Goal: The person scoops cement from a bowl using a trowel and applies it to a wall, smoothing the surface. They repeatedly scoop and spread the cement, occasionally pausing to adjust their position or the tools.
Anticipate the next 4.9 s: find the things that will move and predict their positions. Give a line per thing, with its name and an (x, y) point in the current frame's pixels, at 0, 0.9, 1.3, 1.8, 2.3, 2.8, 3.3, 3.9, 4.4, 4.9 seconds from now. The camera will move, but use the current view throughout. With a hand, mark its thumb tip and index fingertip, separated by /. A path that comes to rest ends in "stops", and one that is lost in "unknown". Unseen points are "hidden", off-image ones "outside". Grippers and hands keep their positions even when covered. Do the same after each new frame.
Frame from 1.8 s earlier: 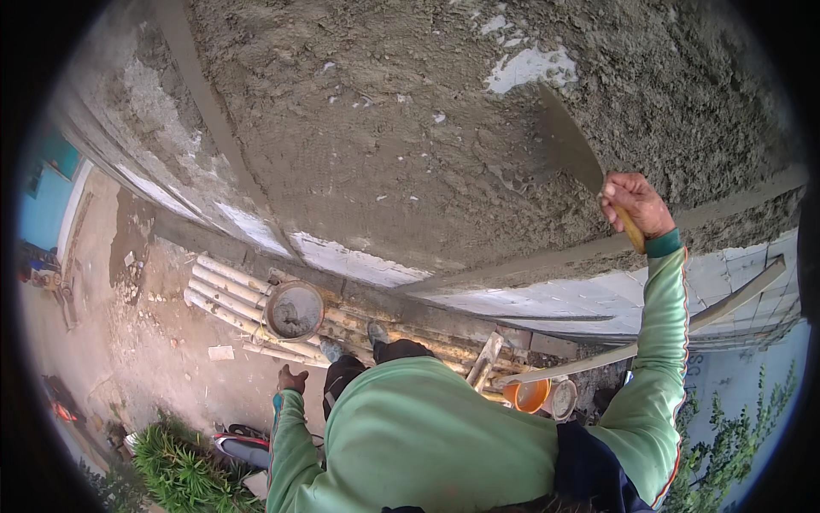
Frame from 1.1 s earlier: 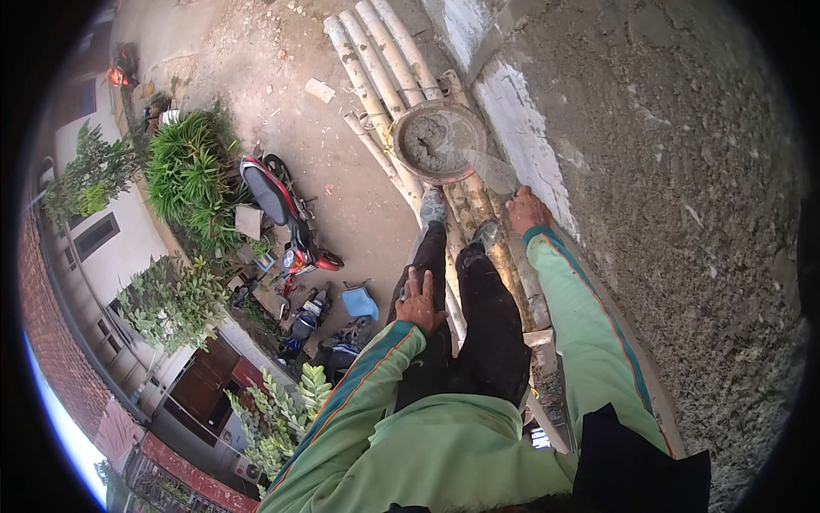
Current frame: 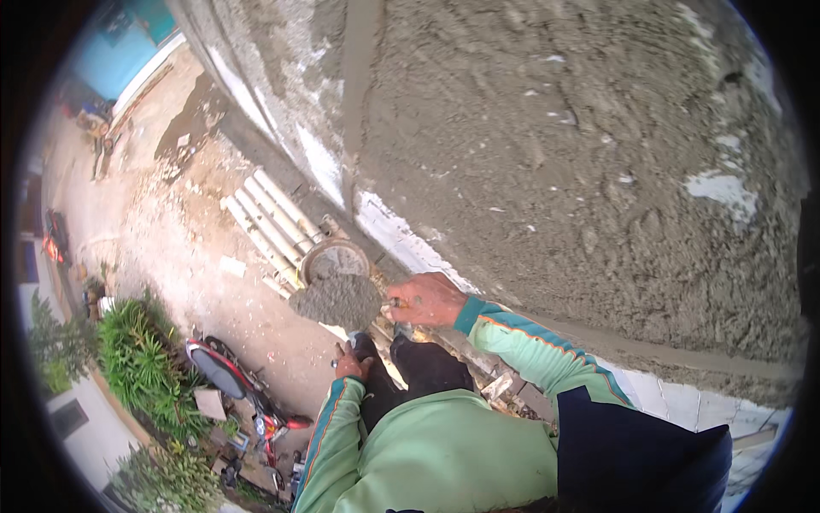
steel trowel with wooden handle: (352, 301) (563, 345) (694, 280) (788, 272) (679, 377) (674, 249) (437, 294) (582, 153) (631, 184) (383, 257)
left hand: (371, 361)/(346, 342) (335, 321)/(325, 311) (321, 316)/(310, 309) (293, 359)/(288, 342) (273, 370)/(265, 361) (287, 400)/(279, 386) (347, 389)/(328, 376) (337, 370)/(322, 362) (350, 376)/(335, 368) (391, 379)/(369, 363)
right hand: (396, 315)/(398, 300) (582, 370)/(581, 367) (706, 312)/(699, 316) (795, 304)/(786, 320) (711, 394)/(707, 379) (669, 285)/(654, 290) (452, 311)/(460, 304) (606, 179)/(599, 192) (653, 230)/(658, 233) (402, 257)/(404, 252)

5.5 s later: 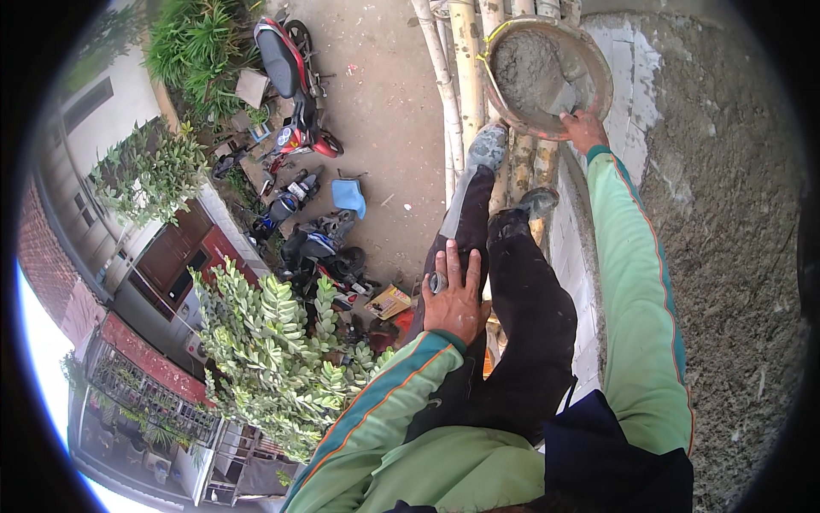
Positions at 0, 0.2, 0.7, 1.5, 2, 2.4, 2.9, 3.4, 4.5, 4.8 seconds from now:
steel trowel with wooden handle: (562, 101) (562, 108) hidden hidden hidden hidden (670, 193) (546, 95) hidden hidden
left hand: (485, 305)/(474, 252) (483, 301)/(473, 248) (476, 281)/(460, 232) (482, 266)/(474, 213) (417, 245)/(398, 210) (499, 278)/(486, 235) (488, 318)/(485, 265) (488, 310)/(480, 263) (442, 215)/(418, 162) (443, 215)/(429, 173)
right hand: (563, 118)/(574, 119) (577, 141)/(589, 139) outside outside unknown

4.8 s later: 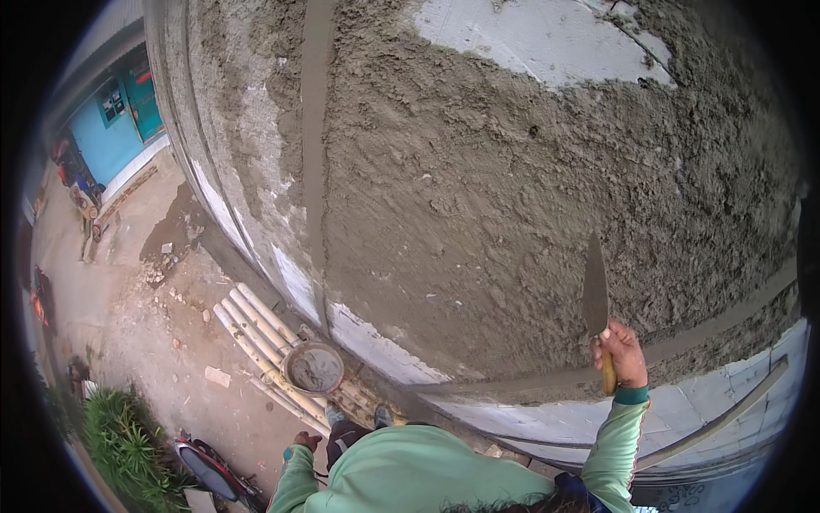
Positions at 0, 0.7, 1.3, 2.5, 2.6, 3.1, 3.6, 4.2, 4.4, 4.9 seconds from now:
steel trowel with wooden handle: (596, 305) (556, 128) (525, 294) (335, 350) (326, 349) (333, 364) (322, 370) (278, 380) (369, 116) (440, 331)
left hand: (321, 437)/(307, 431) (283, 423)/(273, 419) (258, 441)/(254, 434) (382, 459)/(352, 447) (382, 459)/(353, 446) (379, 461)/(353, 448) (373, 458)/(345, 444) (325, 428)/(305, 422) (303, 437)/(285, 433) (319, 460)/(300, 458)
right hand: (604, 329)/(601, 342) (572, 146)/(576, 169) (574, 312)/(585, 309) (348, 355)/(351, 351) (334, 352)/(336, 350) (336, 372)/(342, 370) (331, 374)/(335, 369) (343, 363)/(349, 344) (452, 146)/(450, 171) (459, 349)/(463, 352)

